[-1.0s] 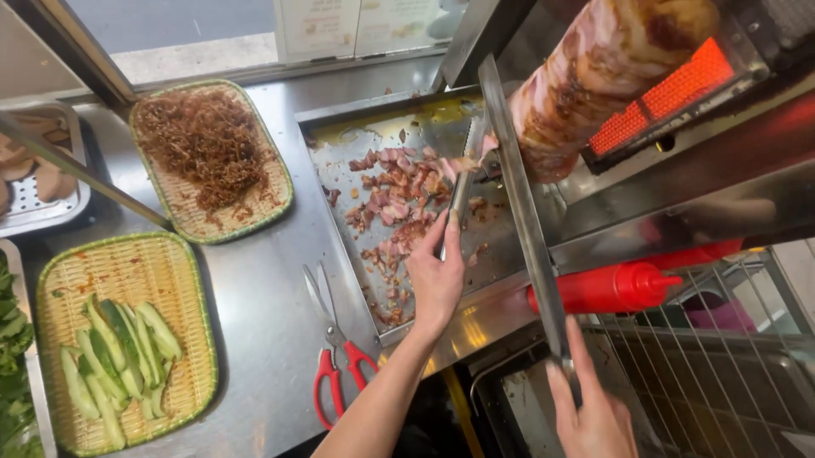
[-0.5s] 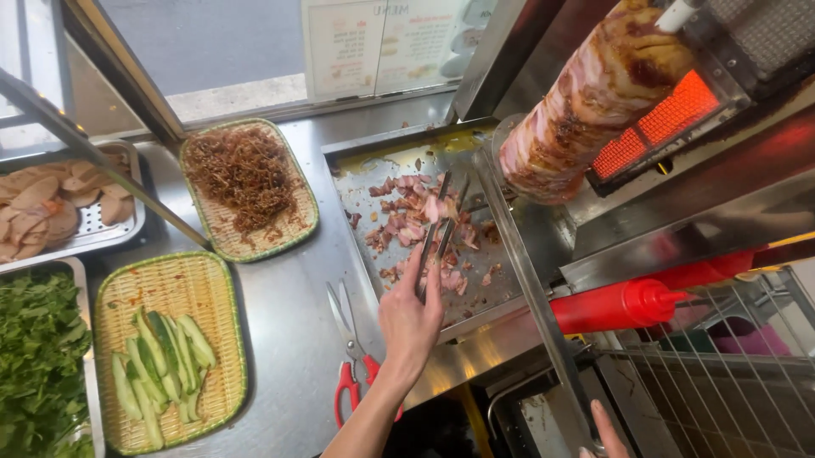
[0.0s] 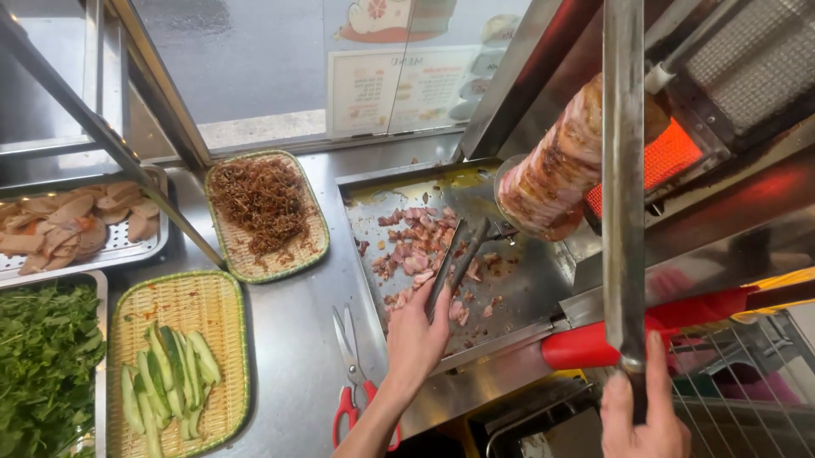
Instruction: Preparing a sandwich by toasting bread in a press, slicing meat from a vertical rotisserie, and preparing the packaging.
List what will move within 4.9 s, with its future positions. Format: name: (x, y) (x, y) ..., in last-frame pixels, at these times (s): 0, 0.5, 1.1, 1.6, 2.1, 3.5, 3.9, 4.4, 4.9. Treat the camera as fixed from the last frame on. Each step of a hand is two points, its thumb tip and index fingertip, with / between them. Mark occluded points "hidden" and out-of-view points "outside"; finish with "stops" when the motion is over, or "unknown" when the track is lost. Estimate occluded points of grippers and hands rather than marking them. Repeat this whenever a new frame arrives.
long carving knife: (624, 204) (602, 184) (575, 136) (553, 169) (536, 225) hidden (623, 194) (597, 170) (557, 153)
metal tongs: (456, 265) (511, 184) (507, 198) (490, 204) (481, 218) (493, 213) (508, 193) (510, 189) (503, 185)
left hand: (444, 292)/(443, 279) (490, 222)/(492, 211) (489, 234)/(492, 221) (481, 239)/(480, 223) (471, 251)/(470, 236) (481, 254)/(478, 235) (496, 231)/(493, 213) (494, 224)/(493, 213) (488, 224)/(489, 208)
right hand: (620, 378)/(655, 334) (591, 352)/(625, 313) (568, 255)/(598, 211) (553, 293)/(580, 253) (542, 358)/(566, 322) unknown

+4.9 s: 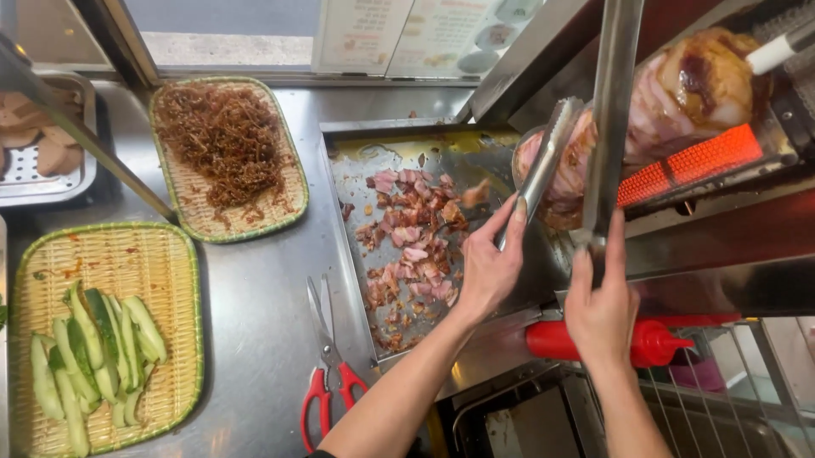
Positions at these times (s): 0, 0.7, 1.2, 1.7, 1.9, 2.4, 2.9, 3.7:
long carving knife: (610, 134) (561, 174) (547, 222) (569, 297) (560, 302) (496, 285) (434, 285) hidden
metal tongs: (541, 165) (487, 197) (482, 193) (456, 233) (467, 223) (402, 267) (367, 322) (391, 341)
left hand: (519, 211)/(515, 188) (478, 236)/(474, 215) (471, 231)/(468, 216) (451, 269)/(446, 254) (455, 265)/(448, 245) (390, 301)/(379, 280) (359, 364)/(339, 336) (400, 359)/(384, 325)
right hand: (582, 266)/(619, 225) (556, 339)/(584, 298) (563, 374)/(588, 329) outside/(619, 415) outside/(614, 421) (506, 414)/(528, 375) (456, 416)/(466, 373) unknown

